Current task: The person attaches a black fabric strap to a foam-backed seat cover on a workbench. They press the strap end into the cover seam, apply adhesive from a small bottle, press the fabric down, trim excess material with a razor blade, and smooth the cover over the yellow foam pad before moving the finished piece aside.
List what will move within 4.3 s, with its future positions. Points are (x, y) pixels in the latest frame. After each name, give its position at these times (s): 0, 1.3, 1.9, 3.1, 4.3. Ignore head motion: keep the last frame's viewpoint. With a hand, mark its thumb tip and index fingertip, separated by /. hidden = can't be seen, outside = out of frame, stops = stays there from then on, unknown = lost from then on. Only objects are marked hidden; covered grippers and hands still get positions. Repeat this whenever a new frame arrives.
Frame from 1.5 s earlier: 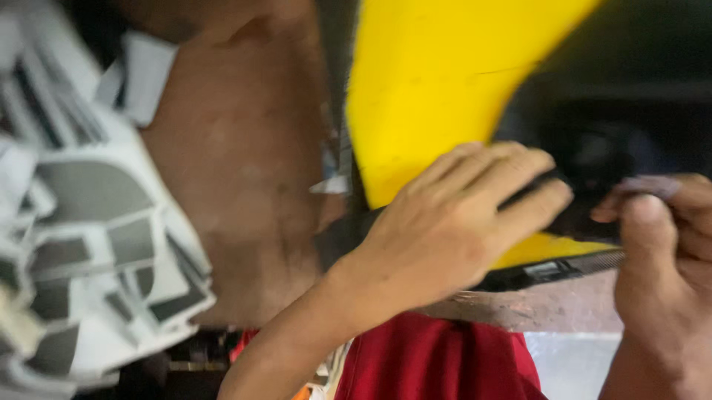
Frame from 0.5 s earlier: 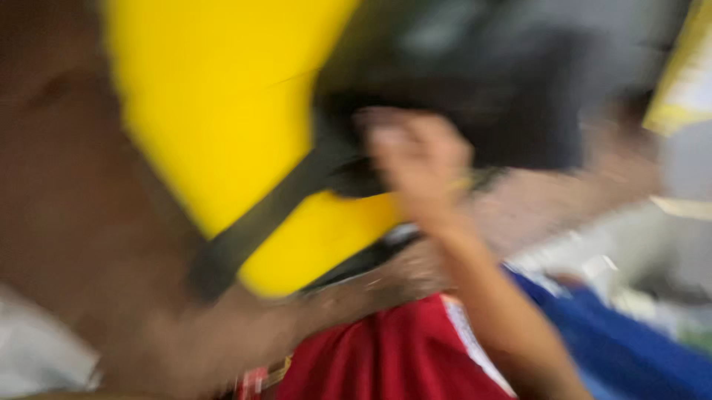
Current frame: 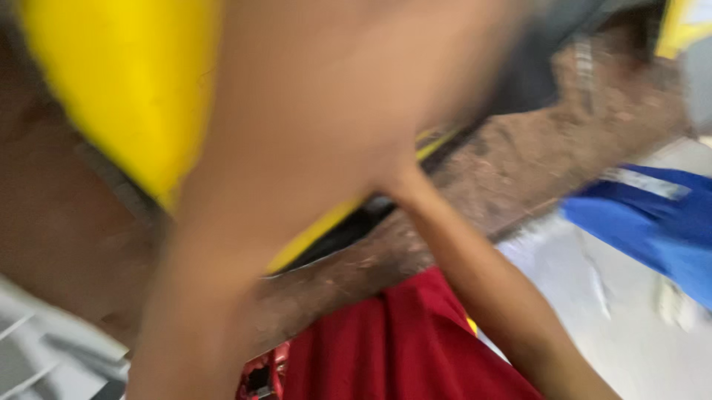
razor blade: hidden (356, 211) (299, 196) (261, 209) (268, 207)
black fabric strap: hidden (93, 368) (184, 246) (175, 248) (174, 249)
black and yellow foam-backed seat cover: (189, 78) (292, 120) (313, 122) (294, 143) (301, 149)
left hand: outside (242, 264)/(249, 229) (255, 208)/(257, 197) (243, 216)/(244, 221) (241, 217)/(245, 221)
right hand: (314, 116)/(314, 110) (358, 201)/(363, 192) (305, 197)/(310, 191) (270, 212)/(271, 203) (282, 212)/(283, 204)

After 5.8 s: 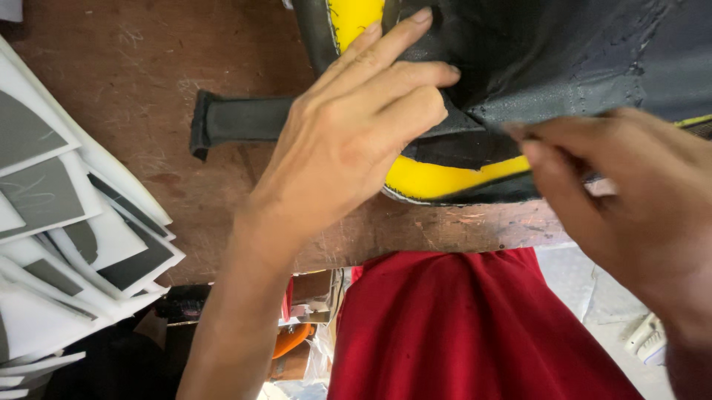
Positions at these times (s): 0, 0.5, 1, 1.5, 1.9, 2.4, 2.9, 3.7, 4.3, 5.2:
razor blade: (515, 131) (639, 141) (605, 150) (592, 195) (509, 211) (511, 206) (514, 213) (511, 210) (499, 214) (494, 210)
black fabric strap: (284, 120) (336, 118) (343, 109) (370, 148) (370, 153) stops
black and yellow foam-backed seat cover: (523, 50) (534, 29) (530, 28) (567, 5) (517, 102) (505, 135) stops
left hand: (416, 111)/(419, 115) (488, 165)/(450, 152) (492, 114)/(462, 126) (486, 185)/(477, 181) (478, 197)/(469, 210) (480, 201)/(474, 213) (479, 205)/(471, 219) (475, 212)/(464, 229) (462, 214)/(455, 224) (461, 216)/(453, 223)
right hand: (533, 135)/(539, 126) (623, 156)/(633, 153) (601, 162)/(628, 156) (588, 204)/(631, 183) (527, 213)/(547, 207) (521, 223)/(530, 210) (527, 234)/(529, 219) (529, 244)/(529, 240) (512, 237)/(525, 223) (505, 235)/(521, 227)

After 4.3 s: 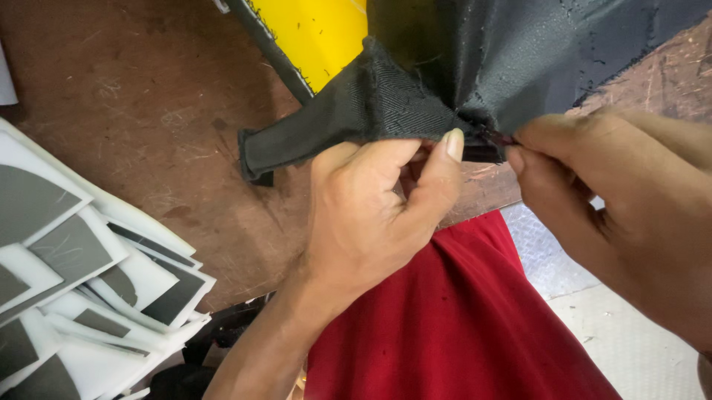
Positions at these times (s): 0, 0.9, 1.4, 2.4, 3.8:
razor blade: (500, 139) (496, 138) (476, 121) (465, 135) (463, 132)
black fabric strap: (343, 114) (344, 117) (341, 117) (337, 123) (332, 125)
left hand: (455, 146)/(453, 160) (455, 149)/(450, 160) (455, 146)/(452, 154) (444, 159)/(439, 172) (439, 163)/(434, 168)
right hand: (520, 158)/(531, 139) (514, 161)/(530, 147) (499, 136)/(514, 132) (487, 146)/(501, 141) (478, 142)/(497, 135)

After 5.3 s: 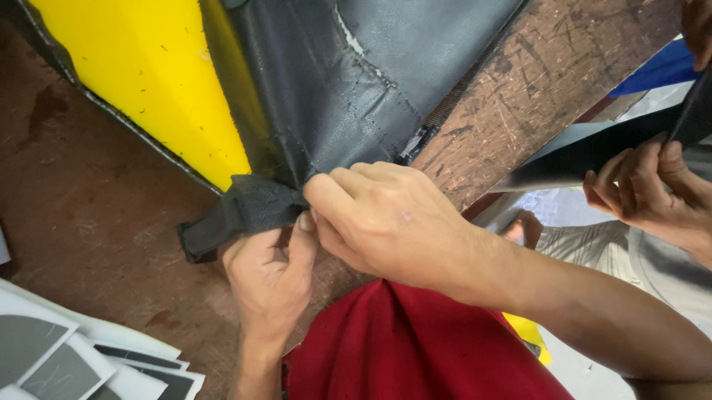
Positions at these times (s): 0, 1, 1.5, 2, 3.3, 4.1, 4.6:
razor blade: hidden (391, 148) (379, 177) (356, 192) (364, 198) (363, 200) (371, 199)
black fabric strap: (239, 213) (259, 208) stops
black and yellow foam-backed seat cover: (300, 61) (315, 82) (321, 102) (319, 117) stops
left hand: (308, 215)/(307, 219) (355, 189)/(362, 205) (337, 189)/(344, 210) (341, 199)/(345, 218) (340, 207)/(342, 229) (338, 208)/(340, 230) (336, 211)/(336, 234)
right hand: (319, 216)/(333, 209) (407, 157)/(415, 148) (388, 186)/(398, 174) (374, 198)/(376, 190) (375, 206)/(377, 193) (375, 208)/(380, 197) (382, 205)/(388, 197)

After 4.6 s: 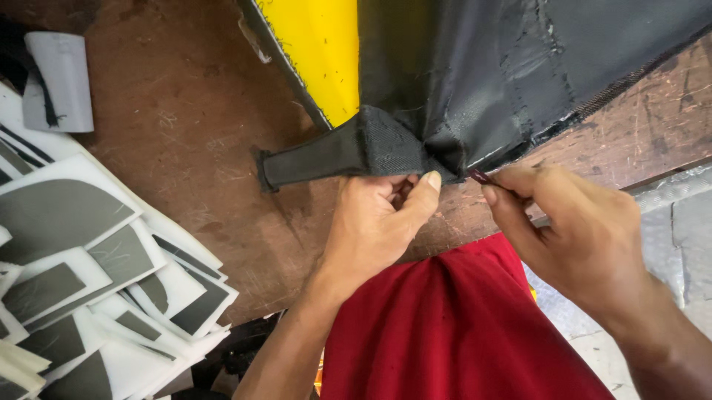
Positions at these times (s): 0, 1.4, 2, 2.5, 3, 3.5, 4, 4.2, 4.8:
razor blade: (479, 177) (426, 138) (417, 140) (427, 153) (421, 141) (434, 161) (412, 157) (414, 153) (463, 155)
black fabric strap: (348, 150) (342, 146) (340, 150) (342, 158) (344, 165) (345, 169) (344, 168) (344, 176) (354, 185)
black and yellow foam-backed seat cover: (462, 61) (458, 38) (455, 37) (453, 47) (453, 48) (453, 47) (453, 47) (450, 45) (450, 37)
left hand: (437, 179)/(427, 204) (415, 166)/(411, 169) (412, 175)/(408, 167) (410, 187)/(405, 181) (412, 194)/(407, 188) (411, 195)/(407, 193) (412, 196)/(407, 193) (410, 199)/(406, 194) (408, 218)/(406, 219)
right hand: (489, 187)/(502, 181) (425, 147)/(443, 141) (425, 152)/(442, 147) (436, 167)/(454, 164) (426, 151)/(443, 150) (443, 172)/(456, 168) (422, 169)/(435, 162) (421, 162)/(434, 158) (465, 168)/(483, 163)

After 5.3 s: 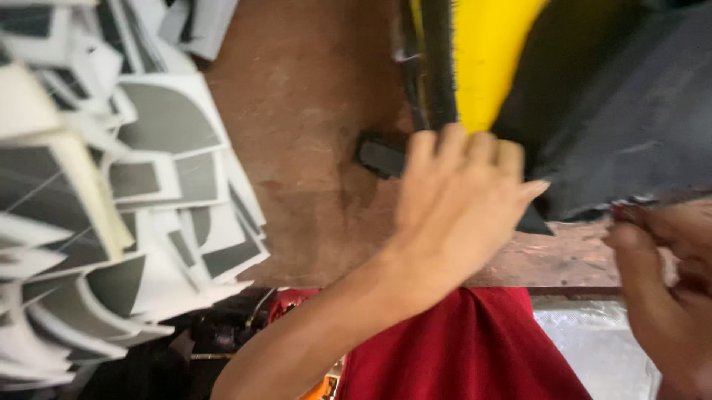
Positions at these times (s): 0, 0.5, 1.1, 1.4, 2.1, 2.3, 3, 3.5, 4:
razor blade: (625, 213) (543, 183) (517, 198) (516, 184) hidden hidden (542, 219) (558, 222) (574, 225)
black fabric strap: (403, 164) (507, 235) (506, 240) (487, 252) (488, 271) (483, 277) (476, 266) (434, 263) (519, 247)
black and yellow foam-backed seat cover: (590, 100) (561, 79) (561, 87) (561, 101) (594, 90) (648, 73) (656, 36) (562, 23) (613, 108)
left hand: (537, 182)/(497, 166) (505, 209)/(499, 207) (501, 210)/(497, 210) (473, 232)/(470, 230) (475, 259)/(471, 250) (468, 268)/(466, 261) (476, 248)/(478, 249) (429, 225)/(449, 219) (527, 242)/(523, 276)
right hand: (618, 231)/(630, 224) (546, 185)/(563, 183) (530, 205)/(536, 192) (521, 201)/(534, 191) (510, 237)/(507, 220) (518, 254)/(517, 236) (544, 238)/(551, 219) (534, 256)/(540, 226) (597, 240)/(609, 217)

